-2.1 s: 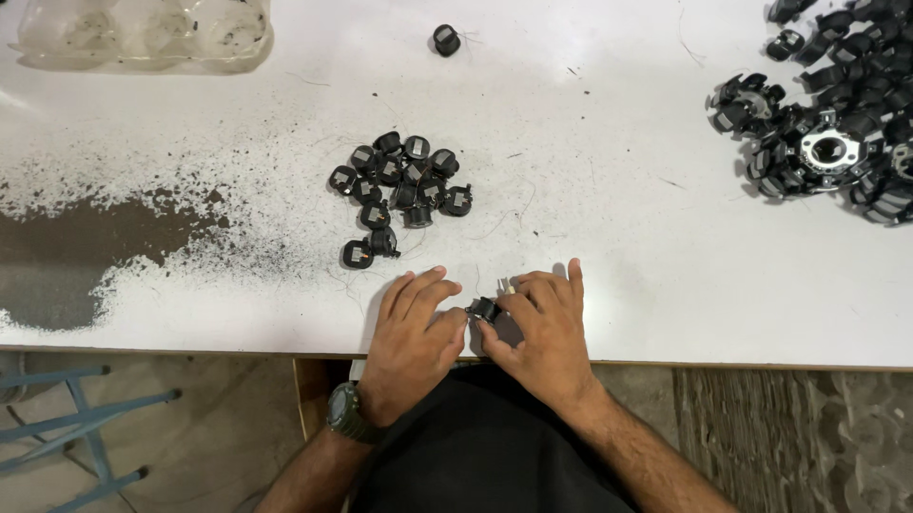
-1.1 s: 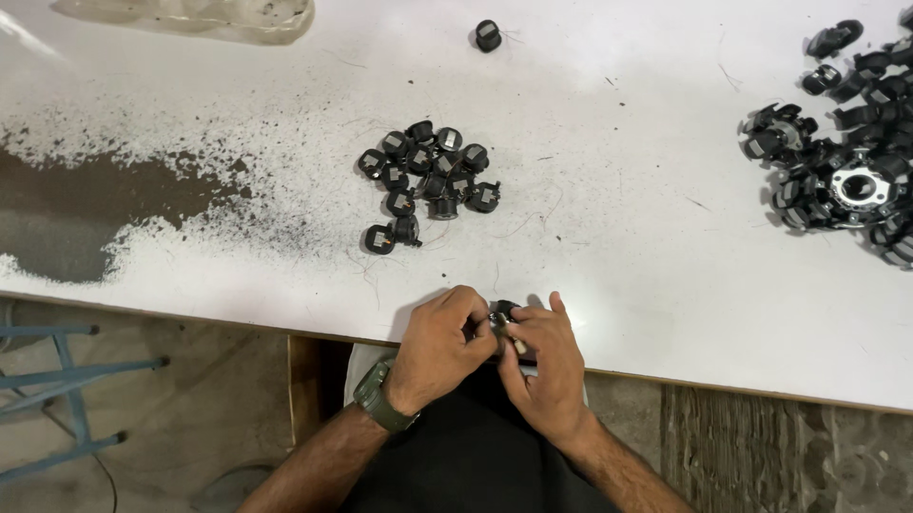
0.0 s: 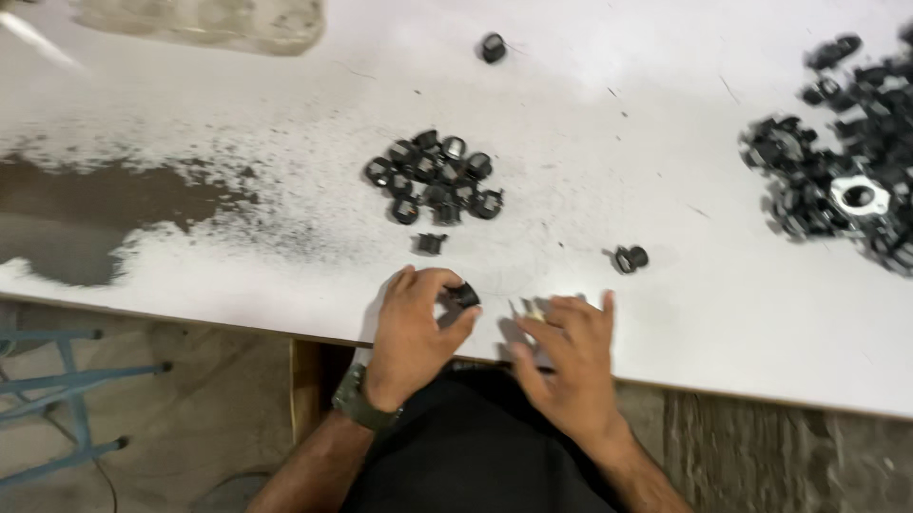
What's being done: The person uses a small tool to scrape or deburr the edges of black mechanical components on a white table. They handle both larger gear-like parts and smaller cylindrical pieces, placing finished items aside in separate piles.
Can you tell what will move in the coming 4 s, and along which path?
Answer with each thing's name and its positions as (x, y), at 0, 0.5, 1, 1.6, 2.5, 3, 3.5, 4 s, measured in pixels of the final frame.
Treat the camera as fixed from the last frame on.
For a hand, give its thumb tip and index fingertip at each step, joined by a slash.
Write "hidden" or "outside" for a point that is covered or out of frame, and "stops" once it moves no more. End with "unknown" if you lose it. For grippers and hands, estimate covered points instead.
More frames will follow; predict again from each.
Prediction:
small scraping tool: (534, 312) (525, 306) (544, 329) (525, 359) (517, 355) (541, 308) (520, 303) (521, 305)
black cylindrical part: (461, 296) (506, 322) (504, 320) stops
left hand: (474, 309)/(455, 282) (481, 334)/(496, 310) (491, 343)/(488, 326) (487, 337)/(488, 329) (484, 332)/(484, 324) (482, 313)/(482, 304) (478, 324)/(480, 314) (475, 333)/(476, 325)
right hand: (519, 348)/(523, 324) (501, 340)/(516, 316) (525, 346)/(527, 334) (508, 352)/(514, 337) (507, 349)/(508, 338) (531, 339)/(528, 319) (495, 343)/(511, 313) (495, 344)/(510, 316)

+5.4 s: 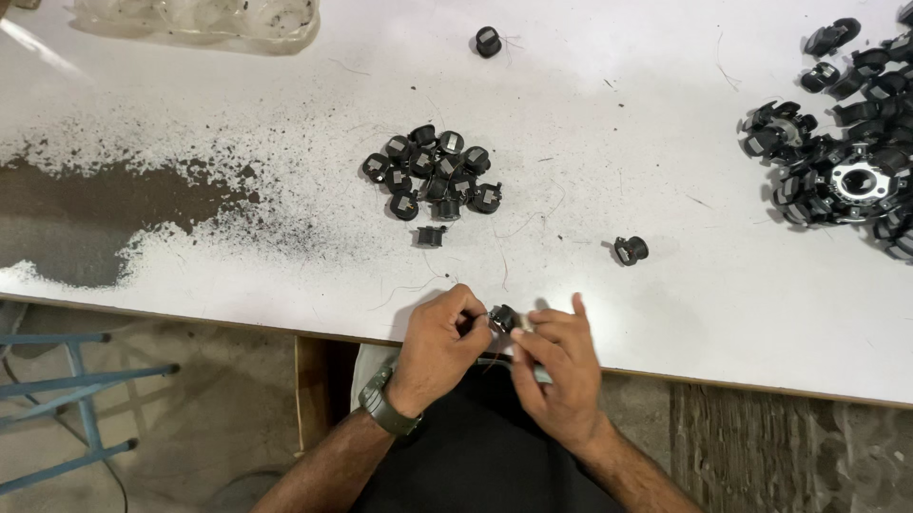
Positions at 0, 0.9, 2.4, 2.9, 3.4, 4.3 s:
small scraping tool: (531, 329) (528, 365) (517, 291) (526, 292) (524, 345) (525, 356)
black cylindrical part: (502, 319) (509, 317) (614, 245) stops
black cylindrical part: (429, 237) (429, 237) (493, 304) (510, 313) stops
left hand: (485, 320)/(478, 324) (494, 327)/(487, 327) (500, 307)/(474, 307) (486, 327)/(498, 305) (487, 332)/(486, 320) (490, 328)/(488, 318)
right hand: (512, 348)/(515, 334) (513, 352)/(519, 337) (496, 337)/(508, 304) (502, 332)/(514, 300) (513, 350)/(527, 332) (512, 346)/(515, 334)

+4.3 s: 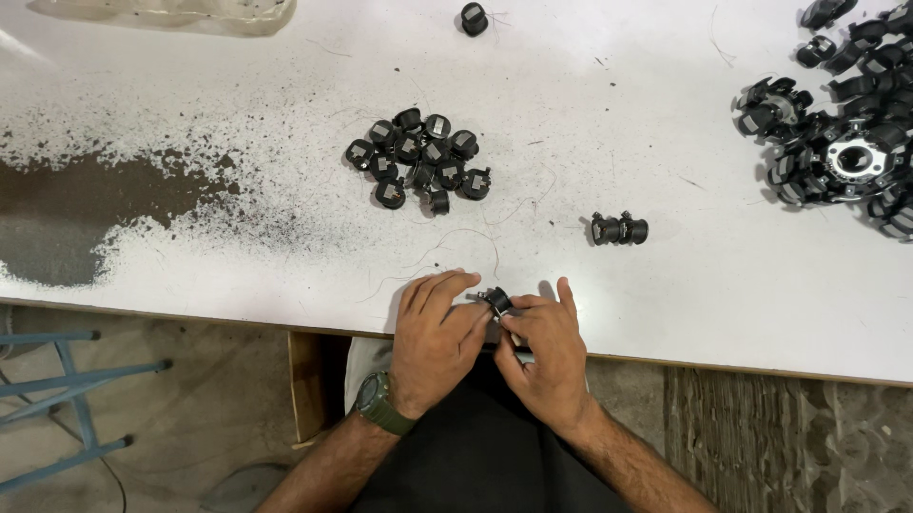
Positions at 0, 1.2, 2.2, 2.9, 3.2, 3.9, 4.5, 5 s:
small scraping tool: (518, 345) (532, 279) (507, 281) (507, 286) (518, 285) (530, 349) (552, 276) (521, 283)
black cylindrical part: (496, 301) (491, 296) (490, 307) (489, 309) (492, 308) (513, 304) (581, 239) (581, 239)
black cylindrical part: (475, 184) (475, 184) (475, 184) (475, 184) (475, 184) (475, 184) (485, 238) (504, 305)
black cylindrical part: (449, 174) (449, 174) (449, 174) (449, 174) (449, 174) (449, 174) (468, 204) (477, 216)
left hand: (482, 317)/(480, 307) (473, 310)/(471, 286) (475, 309)/(477, 301) (468, 306)/(466, 303) (473, 317)/(464, 317) (500, 314)/(490, 311) (488, 248)/(472, 229) (484, 321)/(500, 291)
right hand: (504, 334)/(507, 323) (503, 325)/(520, 292) (485, 326)/(495, 294) (485, 329)/(497, 298) (497, 327)/(509, 301) (516, 338)/(518, 319) (533, 305)/(536, 285) (496, 323)/(515, 292)

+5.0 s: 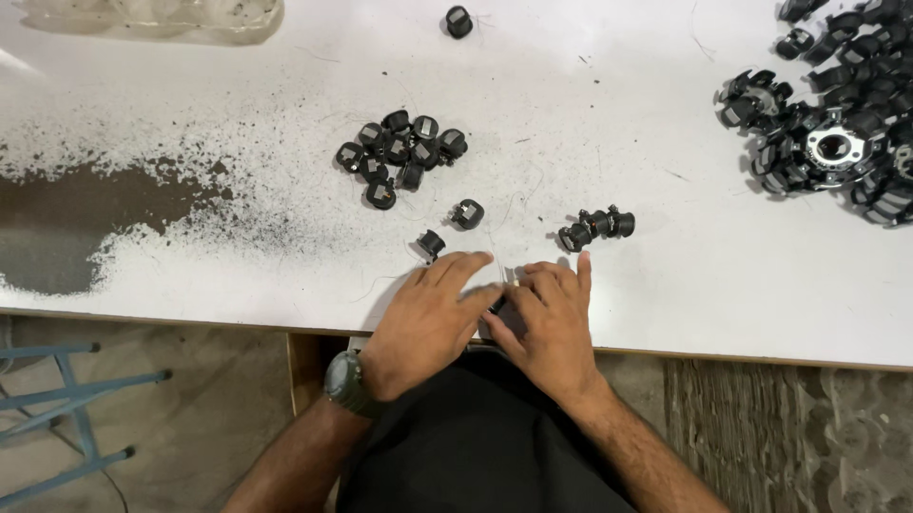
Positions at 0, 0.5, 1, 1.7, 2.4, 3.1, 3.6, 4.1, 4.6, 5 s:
small scraping tool: (512, 279) (527, 306) (515, 342) (513, 346) (510, 351) (522, 312) (516, 286) (507, 278) (507, 287) (503, 288)
left hand: (476, 317)/(491, 287) (479, 323)/(475, 307) (478, 319)/(478, 305) (477, 317)/(477, 309) (473, 322)/(475, 312) (467, 306)/(464, 295) (485, 293)/(482, 296) (477, 308)/(477, 298) (459, 323)/(461, 315) (462, 312)/(460, 310)
right hand: (489, 319)/(506, 288) (517, 326)/(517, 311) (502, 336)/(505, 324) (497, 334)/(499, 323) (498, 336)/(495, 327) (517, 327)/(504, 315) (492, 327)/(506, 300) (485, 331)/(498, 295) (485, 329)/(498, 300) (487, 333)/(497, 302)

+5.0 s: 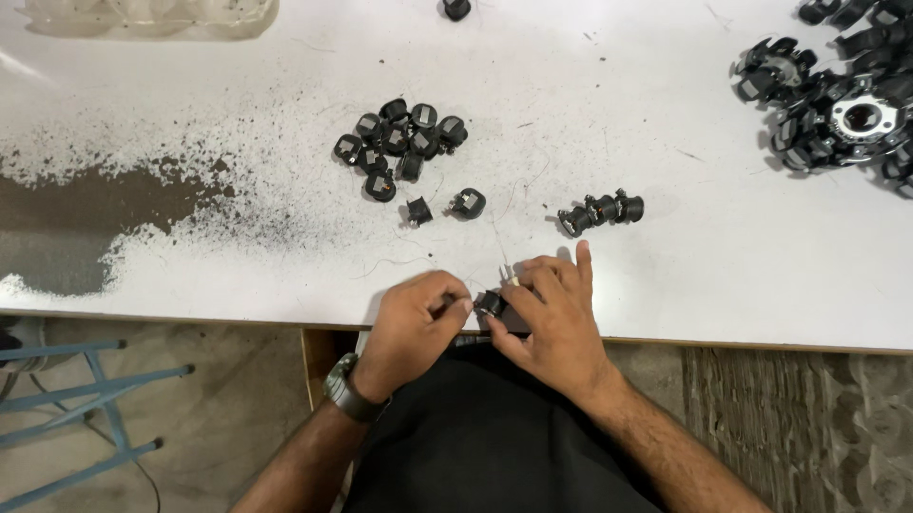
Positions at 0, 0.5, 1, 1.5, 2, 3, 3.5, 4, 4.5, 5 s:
small scraping tool: (509, 278) (528, 343) (529, 346) (606, 251) (522, 270) (534, 283) (524, 341) (522, 343) (517, 347) (522, 306)
black cylindrical part: (489, 304) (501, 305) (502, 302) (576, 239) stops
black cylindrical part: (468, 202) (468, 202) (468, 202) (476, 202) (499, 295) (497, 300) stops
left hand: (467, 303)/(465, 302) (485, 314)/(476, 313) (488, 314)/(478, 315) (483, 212)/(467, 176) (485, 313)/(495, 291) (486, 323)/(481, 308) (482, 319)/(481, 309) (480, 316)/(480, 308) (479, 320)/(477, 314) (474, 317)/(469, 286)
right hand: (494, 324)/(503, 293) (511, 334)/(518, 320) (515, 335)/(515, 323) (597, 252)/(598, 234) (507, 317)/(511, 283) (513, 321)/(521, 294) (509, 330)/(511, 317) (507, 333)/(506, 321) (504, 335)/(502, 329) (517, 326)/(507, 313)

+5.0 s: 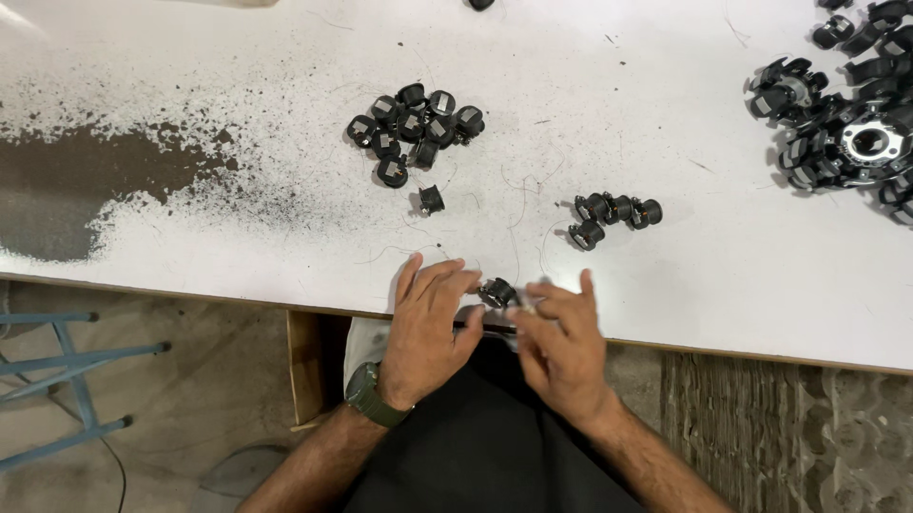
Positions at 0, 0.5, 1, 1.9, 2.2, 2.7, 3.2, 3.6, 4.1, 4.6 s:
small scraping tool: (526, 304) (520, 277) (519, 281) (515, 339) (519, 347) (557, 328) (556, 331) (557, 332) (604, 260) (531, 268)
black cylindrical part: (496, 294) (498, 298) (497, 304) (500, 302) (499, 302) (541, 293) (541, 294) (540, 294) (595, 189) (609, 145)
black cylindrical part: (431, 200) (431, 200) (431, 200) (431, 200) (431, 200) (431, 200) (431, 200) (431, 200) (431, 200) (492, 272)
left hand: (476, 312)/(474, 280) (477, 309)/(479, 297) (474, 303)/(476, 294) (477, 313)/(473, 311) (480, 314)/(474, 314) (521, 308)/(515, 304) (518, 308)/(515, 306) (517, 309)/(512, 307) (486, 246)/(458, 223) (502, 282)/(482, 250)
right hand: (519, 323)/(511, 309) (498, 318)/(508, 289) (499, 323)/(510, 291) (502, 336)/(505, 320) (501, 332)/(499, 320) (544, 320)/(546, 306) (544, 326)/(545, 310) (545, 325)/(547, 312) (592, 257)/(592, 244) (508, 323)/(521, 280)

